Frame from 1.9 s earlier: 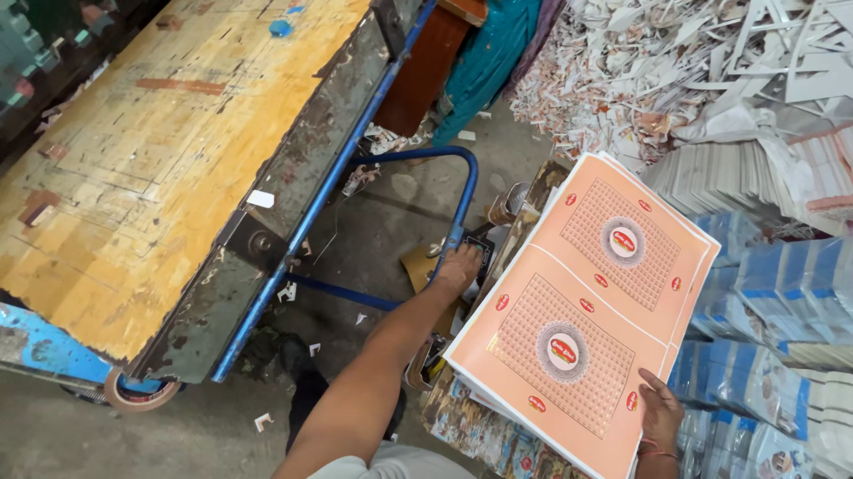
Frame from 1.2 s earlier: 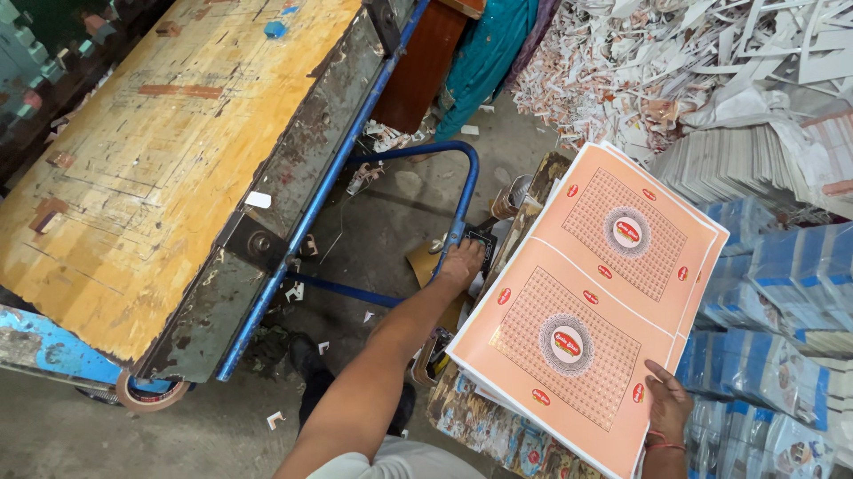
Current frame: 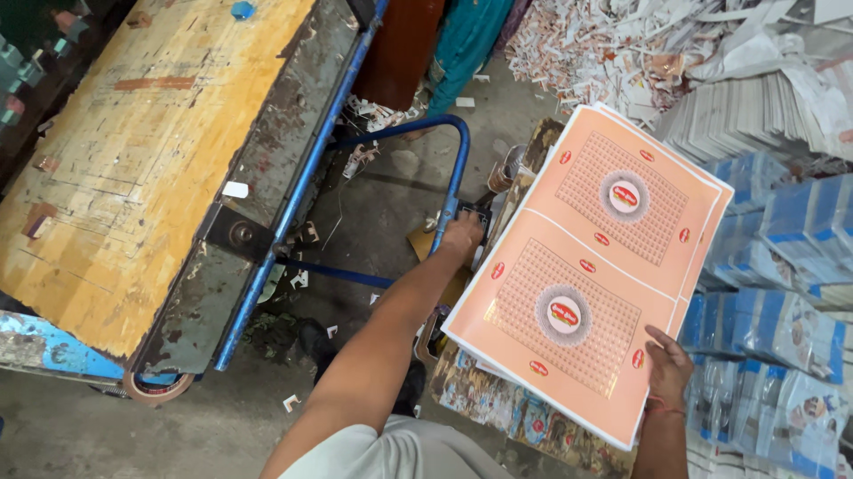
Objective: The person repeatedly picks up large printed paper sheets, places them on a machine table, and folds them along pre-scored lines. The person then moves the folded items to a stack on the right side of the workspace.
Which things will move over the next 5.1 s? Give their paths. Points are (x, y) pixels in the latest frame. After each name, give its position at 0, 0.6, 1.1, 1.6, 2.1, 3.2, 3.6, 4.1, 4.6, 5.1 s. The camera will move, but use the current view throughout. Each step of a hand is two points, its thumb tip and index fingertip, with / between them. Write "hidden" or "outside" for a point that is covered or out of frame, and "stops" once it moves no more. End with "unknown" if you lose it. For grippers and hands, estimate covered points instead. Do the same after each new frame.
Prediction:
peach printed paper sheet: (592, 266) (574, 250) (544, 245) (343, 111) (201, 75) hidden hidden (191, 129) stops
left hand: (472, 238)/(475, 230) (416, 297)/(428, 301) (410, 254)/(413, 222) (158, 220)/(175, 191) (112, 174)/(116, 163) outside outside unknown
right hand: (650, 339)/(650, 323) (629, 330)/(629, 313) (586, 320)/(589, 301) (456, 230)/(462, 205) (282, 133)/(282, 117) (364, 323)/(365, 312) (303, 333)/(303, 317) (209, 296)/(216, 273) (312, 212)/(331, 200) (315, 120)/(339, 114)

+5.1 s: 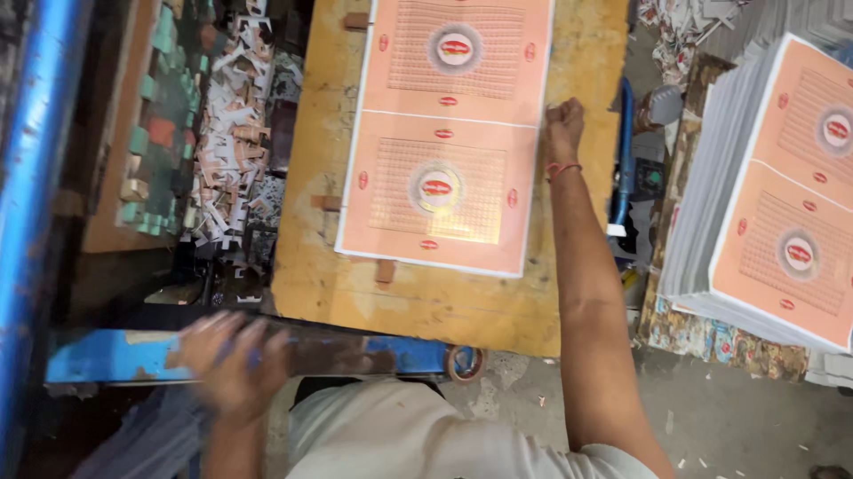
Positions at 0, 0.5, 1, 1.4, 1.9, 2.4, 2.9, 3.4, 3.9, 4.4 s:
peach printed paper sheet: (446, 120) (446, 120) (437, 92) (489, 154) (523, 273) (518, 305) (522, 290) (526, 291) (528, 292) (516, 287)
left hand: (296, 310)/(277, 298) (276, 246)/(266, 225) (317, 240)/(310, 222) (359, 247)/(348, 227) (402, 223)/(394, 204) (429, 214)/(421, 205) (443, 213)/(447, 194) (449, 204)/(452, 193) (450, 205)/(453, 193) (446, 199)/(453, 193)
right hand: (549, 102)/(568, 89) (555, 93)/(562, 102) (506, 160)/(514, 141) (575, 193)/(582, 168) (612, 315)/(623, 298) (486, 218)/(487, 198) (483, 219)/(485, 200) (473, 220)/(474, 198) stops

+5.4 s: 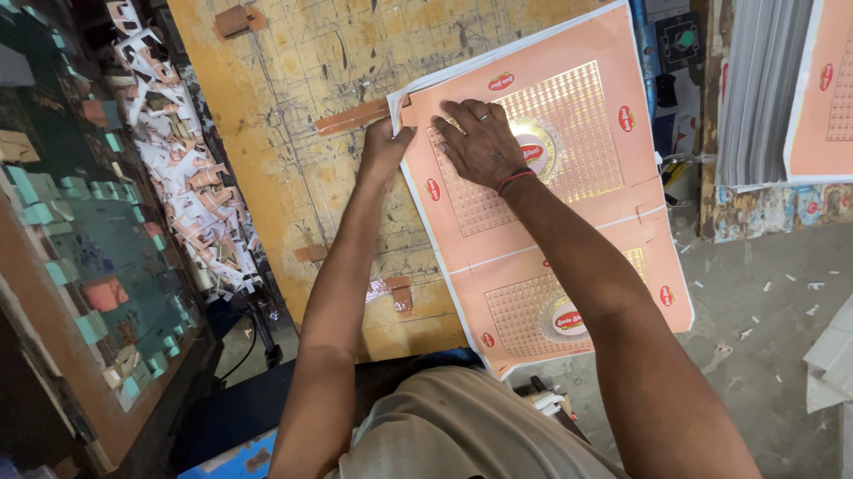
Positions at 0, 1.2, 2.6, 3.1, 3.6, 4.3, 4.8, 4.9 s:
peach printed paper sheet: (544, 213) (540, 209) (534, 198) (540, 210) (534, 212) (525, 210) (563, 165) (558, 192)
left hand: (414, 123)/(421, 114) (412, 129)/(415, 116) (376, 102)/(372, 101) (381, 103)/(378, 87) (395, 121)/(397, 108) (406, 192)/(394, 175) (446, 180)/(426, 166) (447, 184)/(437, 167)
right hand: (448, 147)/(443, 121) (443, 146)/(440, 121) (409, 123)/(403, 96) (412, 126)/(407, 101) (426, 140)/(424, 118) (420, 123)/(415, 88) (628, 295)/(646, 280) (658, 313)/(677, 298)

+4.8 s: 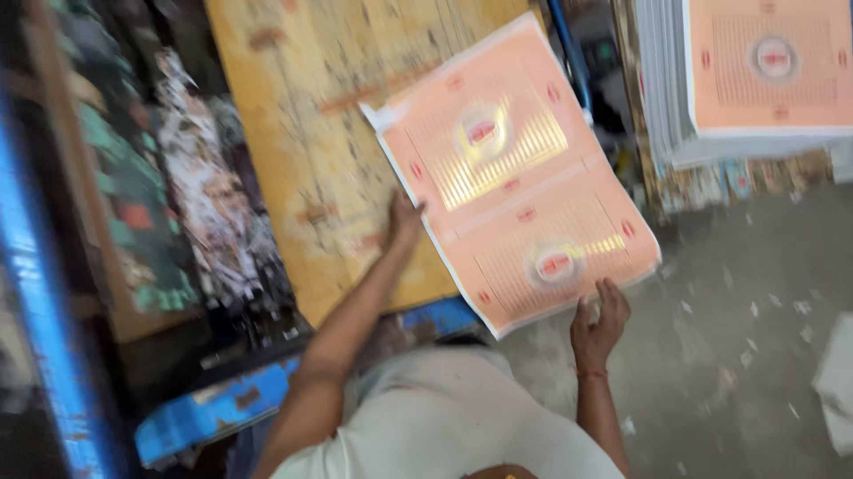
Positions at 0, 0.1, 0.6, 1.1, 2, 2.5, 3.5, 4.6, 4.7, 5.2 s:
peach printed paper sheet: (517, 189) (514, 211) (519, 187) (548, 159) (527, 123) (503, 65) hidden hidden hidden hidden
peach printed paper sheet: (770, 56) (770, 56) (770, 56) (770, 56) (770, 56) (770, 56) (770, 56) outside stops
left hand: (425, 209)/(410, 198) (426, 211)/(418, 198) (424, 302)/(426, 303) (499, 295)/(491, 286) (514, 262)/(483, 241) (479, 198)/(453, 176) (509, 179)/(500, 174) (724, 168)/(704, 154) (721, 175)/(699, 158) (750, 131)/(739, 128)
right hand: (582, 302)/(597, 287) (613, 319)/(630, 304) (670, 165)/(681, 142) (630, 109)/(633, 94) (575, 8)/outside outside (672, 212)/(665, 209) (746, 116)/(725, 124) (752, 112)/(732, 121) (755, 105)/(726, 108)

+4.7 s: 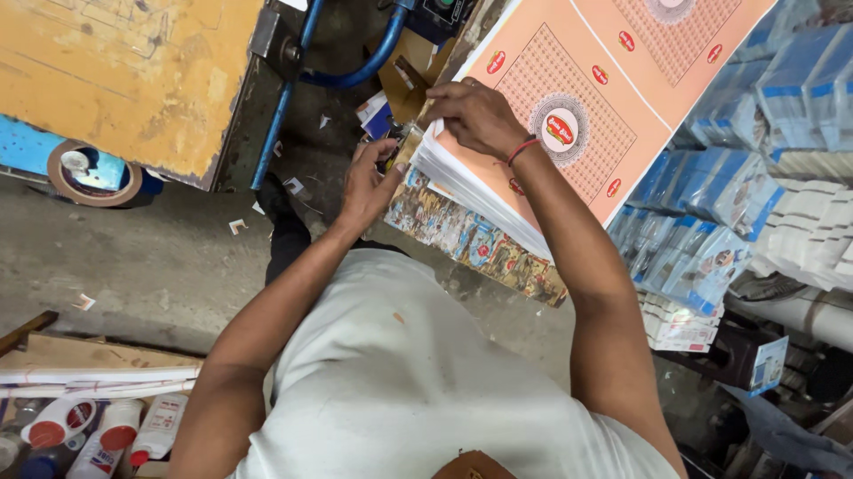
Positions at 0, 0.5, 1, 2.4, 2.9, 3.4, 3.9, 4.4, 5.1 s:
peach printed paper sheet: (610, 67) (615, 65) (638, 74) outside hidden hidden hidden hidden hidden
peach printed paper sheet: hidden hidden (576, 37) (576, 37) (576, 37) (640, 106) (635, 104) (662, 84) outside
left hand: (400, 169)/(392, 142) (457, 152)/(455, 146) (589, 53)/(614, 49) outside outside (406, 183)/(404, 159) (470, 181)/(445, 119) (652, 63)/(684, 63) outside
right hand: (451, 124)/(431, 121) (459, 121)/(438, 108) (627, 185)/(663, 175) outside (475, 122)/(479, 122) (476, 148)/(459, 144) (481, 152)/(463, 137) (645, 192)/(670, 174) outside

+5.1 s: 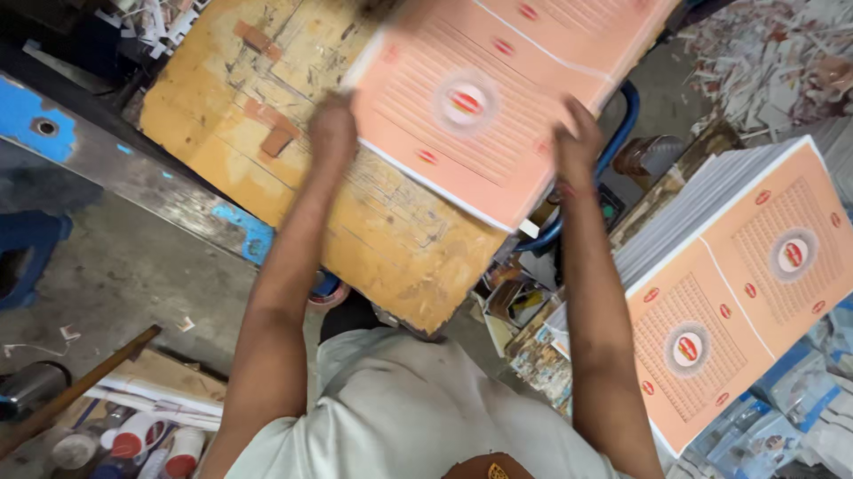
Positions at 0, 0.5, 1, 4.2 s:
peach printed paper sheet: (507, 53) (325, 68) hidden hidden
peach printed paper sheet: (740, 299) (740, 299) outside hidden
right hand: (561, 132)/(571, 106) (687, 327)/(688, 316) (672, 375)/(663, 364) (826, 461)/outside

